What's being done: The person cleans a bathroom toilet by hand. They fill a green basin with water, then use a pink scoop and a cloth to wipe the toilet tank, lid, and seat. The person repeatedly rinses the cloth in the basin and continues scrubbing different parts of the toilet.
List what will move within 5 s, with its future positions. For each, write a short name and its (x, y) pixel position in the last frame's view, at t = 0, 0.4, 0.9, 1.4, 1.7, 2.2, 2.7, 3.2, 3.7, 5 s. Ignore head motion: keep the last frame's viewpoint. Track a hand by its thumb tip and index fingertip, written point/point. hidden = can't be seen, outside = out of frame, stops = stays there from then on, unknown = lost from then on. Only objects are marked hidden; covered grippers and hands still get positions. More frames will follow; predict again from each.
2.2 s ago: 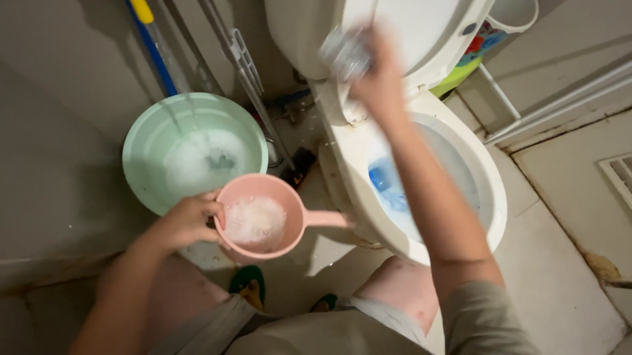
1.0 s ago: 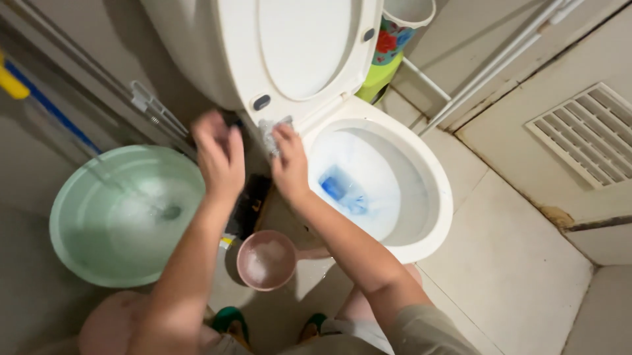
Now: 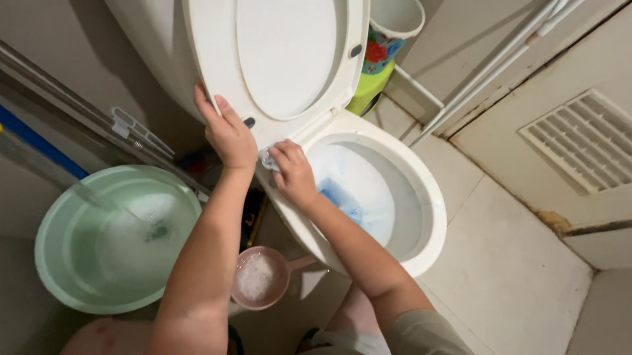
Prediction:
gray mesh cloth: (270, 159) (267, 159) (305, 126) (296, 126) (266, 139) (208, 64) outside outside outside outside
left hand: (219, 99)/(199, 79) (218, 98)/(197, 78) (215, 93)/(193, 73) (215, 95)/(191, 72) (218, 101)/(185, 69) (194, 83)/(178, 40) outside outside outside outside
right hand: (281, 168)/(274, 150) (280, 163)/(272, 151) (319, 133)/(318, 112) (300, 132)/(301, 126) (269, 155)/(264, 129) (226, 87)/(211, 55) outside outside outside (343, 16)/outside

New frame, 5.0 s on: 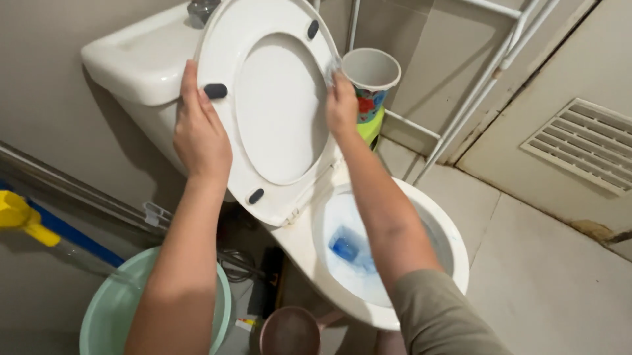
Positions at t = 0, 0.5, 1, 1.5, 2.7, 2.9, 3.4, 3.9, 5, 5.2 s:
gray mesh cloth: (334, 73) (346, 126) (348, 99) (349, 124) (262, 208) (262, 180) (265, 189) (242, 194) (255, 186) (277, 187)
left hand: (202, 94)/(188, 63) (204, 92)/(192, 61) (206, 97)/(193, 66) (207, 97)/(195, 68) (206, 131)/(187, 99) (209, 134)/(189, 103) (210, 139)/(189, 108) (212, 141)/(190, 110) (223, 156)/(200, 128) (231, 171)/(206, 143)
right hand: (332, 87)/(336, 73) (331, 135)/(343, 129) (336, 110)/(349, 101) (333, 129)/(346, 126) (271, 220)/(265, 207) (274, 202)/(267, 190) (276, 200)/(266, 192) (259, 205)/(251, 199) (273, 198)/(263, 184) (283, 206)/(276, 189)

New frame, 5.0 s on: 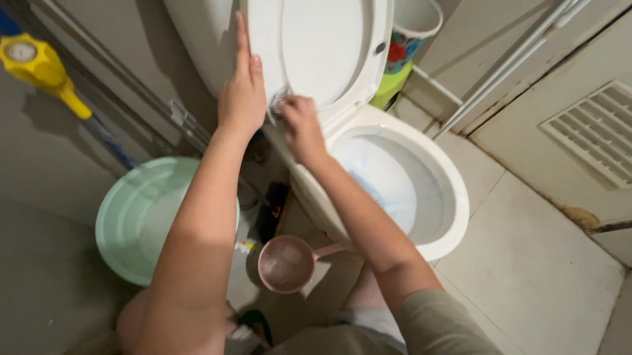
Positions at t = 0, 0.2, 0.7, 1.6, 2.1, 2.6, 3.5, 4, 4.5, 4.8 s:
pink plastic scoop: (286, 264) (286, 264) (286, 264) (286, 264) (286, 264) (286, 264) (317, 255) (312, 244) (312, 252) (321, 264)
gray mesh cloth: (279, 104) (301, 109) (238, 158) (263, 170) (277, 192) (298, 196) hidden hidden (328, 226) (325, 228)
left hand: (258, 59)/(238, 21) (262, 79)/(241, 41) (199, 214)/(188, 210) (230, 193)/(223, 197) (249, 194)/(244, 196) (228, 197)/(229, 199) (305, 260)/(301, 246) (312, 264)/(314, 264) (325, 271)/(319, 260) (334, 263)/(310, 246)
right hand: (295, 121)/(288, 103) (303, 130)/(300, 112) (261, 172)/(248, 165) (272, 158)/(268, 153) (286, 183)/(288, 169) (307, 188)/(309, 176) (341, 239)/(338, 238) (316, 250)/(308, 245) (319, 251)/(315, 244) (336, 237)/(337, 244)

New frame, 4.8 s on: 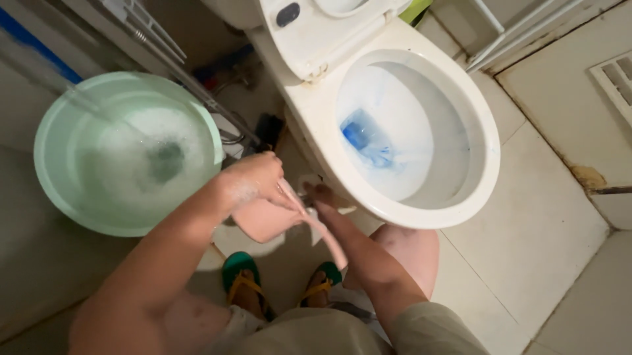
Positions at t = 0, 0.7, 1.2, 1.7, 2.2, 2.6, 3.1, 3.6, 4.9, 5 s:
pink plastic scoop: (269, 210) (126, 152) (136, 142) (145, 133) (128, 133) (167, 121) (183, 69) (176, 54) (93, 160) (71, 164)
gray mesh cloth: (293, 172) (282, 177) (275, 181) (275, 182) (250, 166) (235, 159) (276, 130) (252, 137) (89, 150) (113, 164)
cream soap bar: hidden (283, 155) (279, 159) (282, 160) (269, 151) (253, 116) (294, 90) hidden (96, 112) (108, 140)
left hand: (289, 211)/(268, 187) (132, 163)/(124, 144) (158, 147)/(150, 144) (188, 155)/(190, 158) (155, 160)/(161, 164) (148, 189)/(152, 194) (213, 125)/(218, 127) (207, 118)/(156, 82) (116, 180)/(119, 175) (98, 181)/(95, 172)
right hand: (303, 184)/(303, 191) (282, 156)/(282, 158) (277, 155)/(277, 157) (280, 157)/(281, 162) (273, 148)/(266, 149) (243, 122)/(249, 124) (285, 95)/(285, 94) (267, 108)/(272, 96) (107, 122)/(111, 116) (124, 152)/(121, 134)

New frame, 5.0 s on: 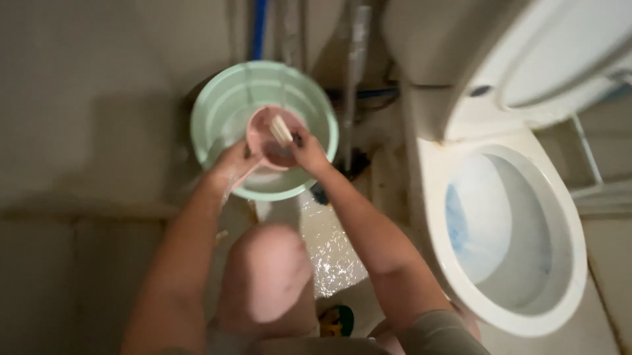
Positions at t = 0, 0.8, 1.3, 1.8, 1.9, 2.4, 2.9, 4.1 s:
pink plastic scoop: (275, 137) (254, 139) (251, 137) (255, 126) (255, 126) (267, 120) (278, 128) (301, 131)
gray mesh cloth: (278, 148) (276, 137) (269, 135) (274, 142) stops
yellow scrub brush: hidden outside outside (252, 201) (268, 147) (274, 117) (278, 98) (461, 155)
left hand: (263, 155)/(260, 147) (221, 199)/(217, 193) (190, 337)/(187, 324) (249, 209)/(258, 186) (258, 163)/(265, 146) (262, 139)/(257, 138) (279, 131)/(276, 133) (447, 129)/(437, 117)
right hand: (287, 144)/(290, 131) (285, 160)/(277, 156) (285, 161)/(278, 159) (288, 119)/(273, 130) (289, 132)/(273, 125) (262, 137)/(261, 117) (277, 129)/(280, 111) (433, 170)/(442, 164)

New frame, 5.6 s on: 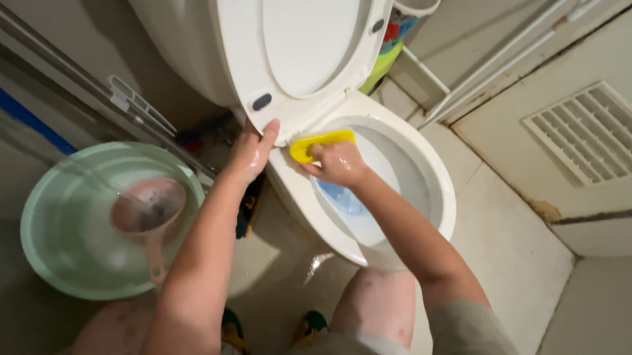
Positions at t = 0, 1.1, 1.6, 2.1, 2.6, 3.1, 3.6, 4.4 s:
yellow scrub brush: (321, 146) (271, 94) (259, 87) (239, 91) (270, 106) (237, 75) outside outside
left hand: (276, 123)/(265, 109) (225, 93)/(228, 80) (204, 63)/(209, 60) (209, 63)/(219, 66) (213, 65)/(217, 70) (207, 61)/(219, 66) (211, 31)/outside outside
right hand: (299, 168)/(313, 160) (265, 88)/(280, 106) (243, 93)/(269, 103) (234, 96)/(254, 106) (253, 107)/(268, 112) (232, 92)/(251, 101) outside outside

